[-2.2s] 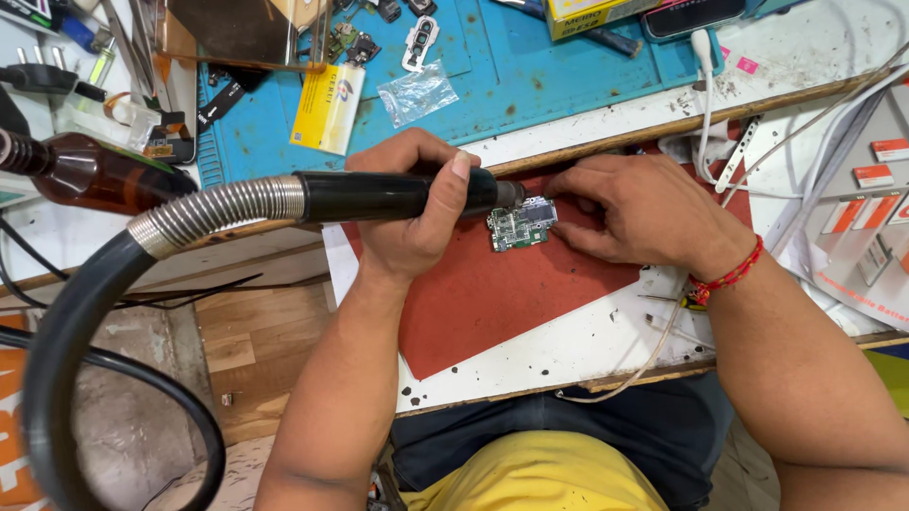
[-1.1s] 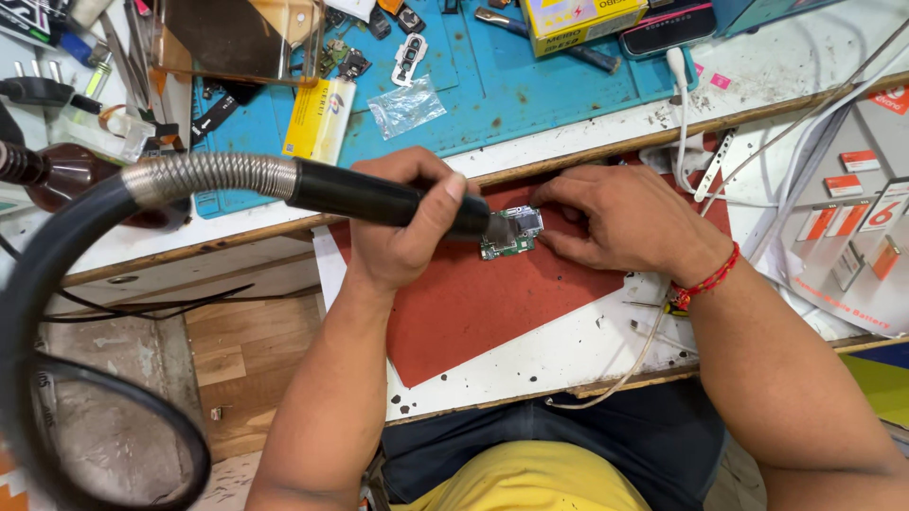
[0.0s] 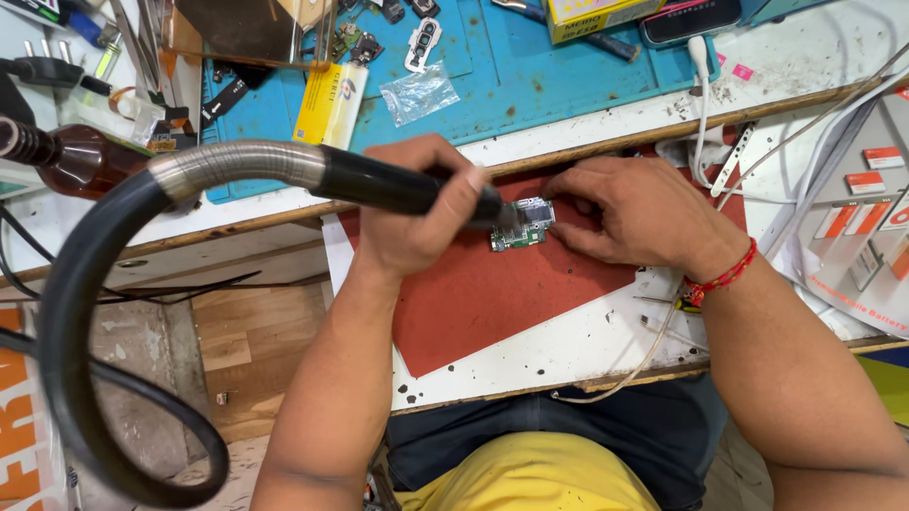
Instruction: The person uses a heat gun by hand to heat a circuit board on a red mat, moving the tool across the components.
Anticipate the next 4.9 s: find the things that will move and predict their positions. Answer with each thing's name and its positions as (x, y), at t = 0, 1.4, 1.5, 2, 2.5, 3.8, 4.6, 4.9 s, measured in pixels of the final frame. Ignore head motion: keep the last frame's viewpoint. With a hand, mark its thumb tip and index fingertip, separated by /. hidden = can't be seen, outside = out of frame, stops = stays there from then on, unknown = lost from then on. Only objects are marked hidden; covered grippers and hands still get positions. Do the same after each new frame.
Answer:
left hand: (479, 171)/(469, 184) (483, 179)/(472, 187) (479, 168)/(469, 180) (484, 177)/(471, 186) (492, 188)/(476, 196) (474, 178)/(470, 188) (465, 164)/(463, 178) (468, 163)/(468, 176)

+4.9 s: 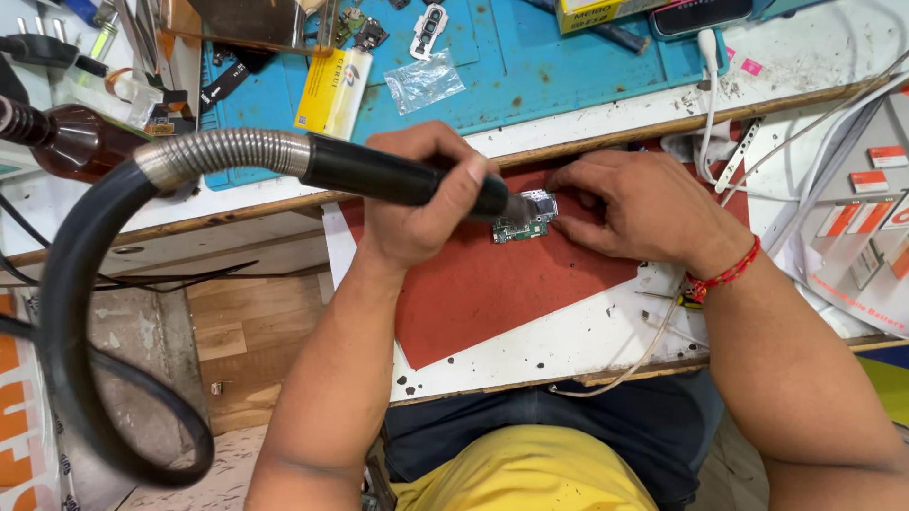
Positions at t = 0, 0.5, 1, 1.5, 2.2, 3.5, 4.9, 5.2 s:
black heat gun with hose: (401, 180) (413, 190) (410, 188) (416, 189) (425, 194) (423, 204) (411, 203) (417, 195)
left hand: (476, 158)/(475, 171) (488, 170)/(481, 183) (496, 178)/(487, 185) (494, 172)/(490, 175) (497, 170)/(494, 170) (501, 188)/(488, 192) (492, 184)/(480, 189) (495, 171)/(485, 177)

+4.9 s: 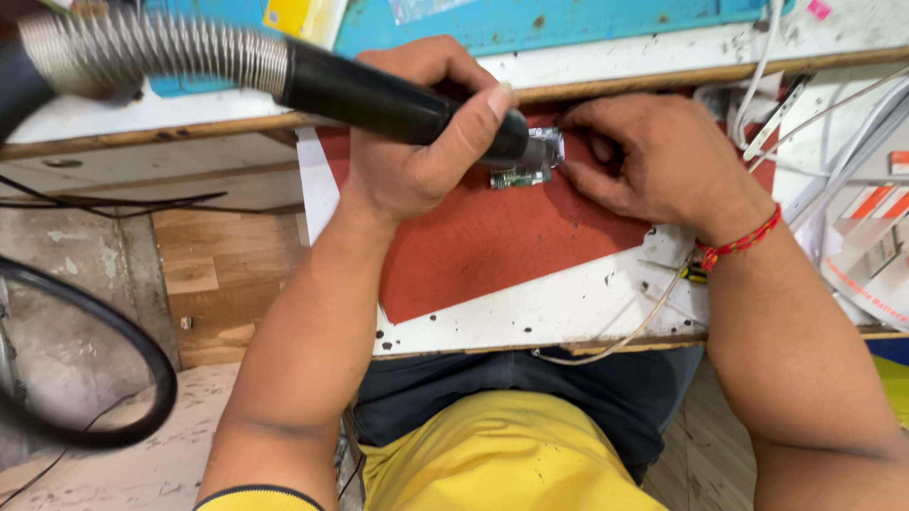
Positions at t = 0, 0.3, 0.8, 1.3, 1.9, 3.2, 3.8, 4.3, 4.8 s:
left hand: (503, 94)/(486, 102) (509, 75)/(494, 87) (506, 74)/(493, 91) (504, 78)/(491, 91) (511, 82)/(494, 97) (498, 92)/(488, 100) (507, 82)/(496, 95) (507, 91)/(495, 100) (505, 97)/(492, 107)

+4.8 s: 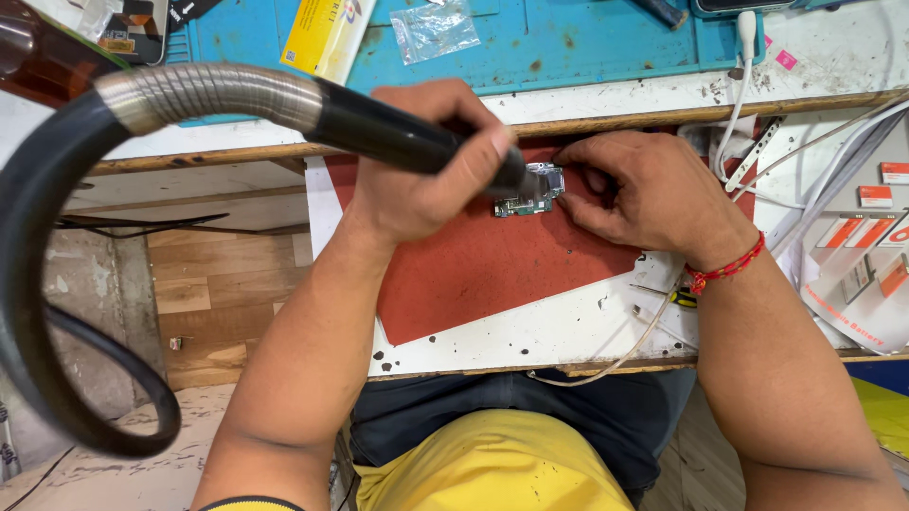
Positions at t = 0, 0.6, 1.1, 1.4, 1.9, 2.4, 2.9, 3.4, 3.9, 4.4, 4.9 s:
black heat gun with hose: (412, 143) (407, 138) (408, 136) (415, 151) (421, 152) (419, 136) (414, 124) (420, 131) (432, 152) (413, 146) (404, 139)
right hand: (567, 198)/(562, 161) (568, 196)/(562, 160) (569, 195)/(565, 161) (568, 196)/(562, 160) (568, 196)/(562, 160) (568, 195)/(565, 158) (571, 197)/(563, 157) (568, 198)/(562, 158) (575, 198)/(572, 166) (577, 194)/(577, 164) (578, 200)/(579, 170)

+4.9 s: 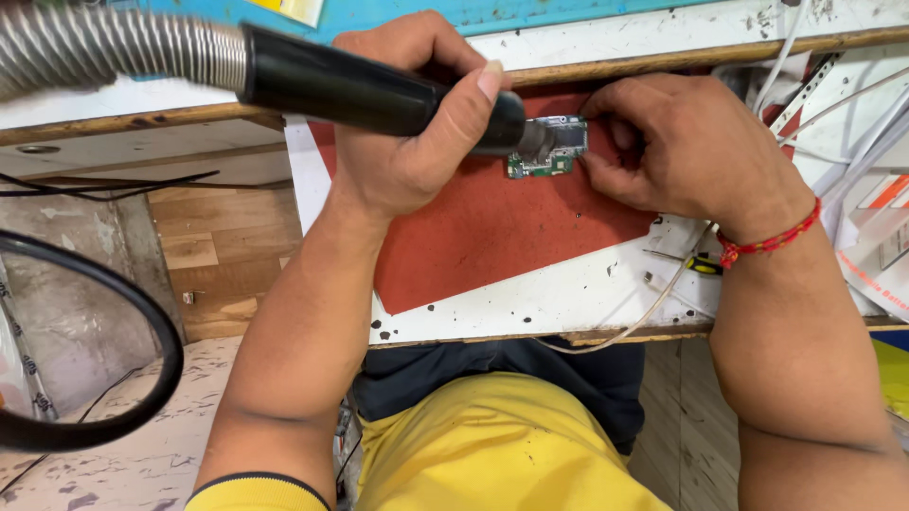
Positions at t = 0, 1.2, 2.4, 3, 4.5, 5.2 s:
black heat gun with hose: (384, 99) (407, 116) (425, 131) (414, 107) (375, 109) outside
left hand: (503, 87)/(490, 101) (511, 90)/(500, 99) (527, 99)/(521, 97) (522, 83)/(515, 96) (466, 79)/(459, 91) outside/(524, 4)
right hand: (592, 160)/(595, 125) (594, 156)/(591, 122) (593, 152)/(594, 120) (596, 153)/(597, 118) (565, 169)/(559, 125) (607, 94)/(606, 40)

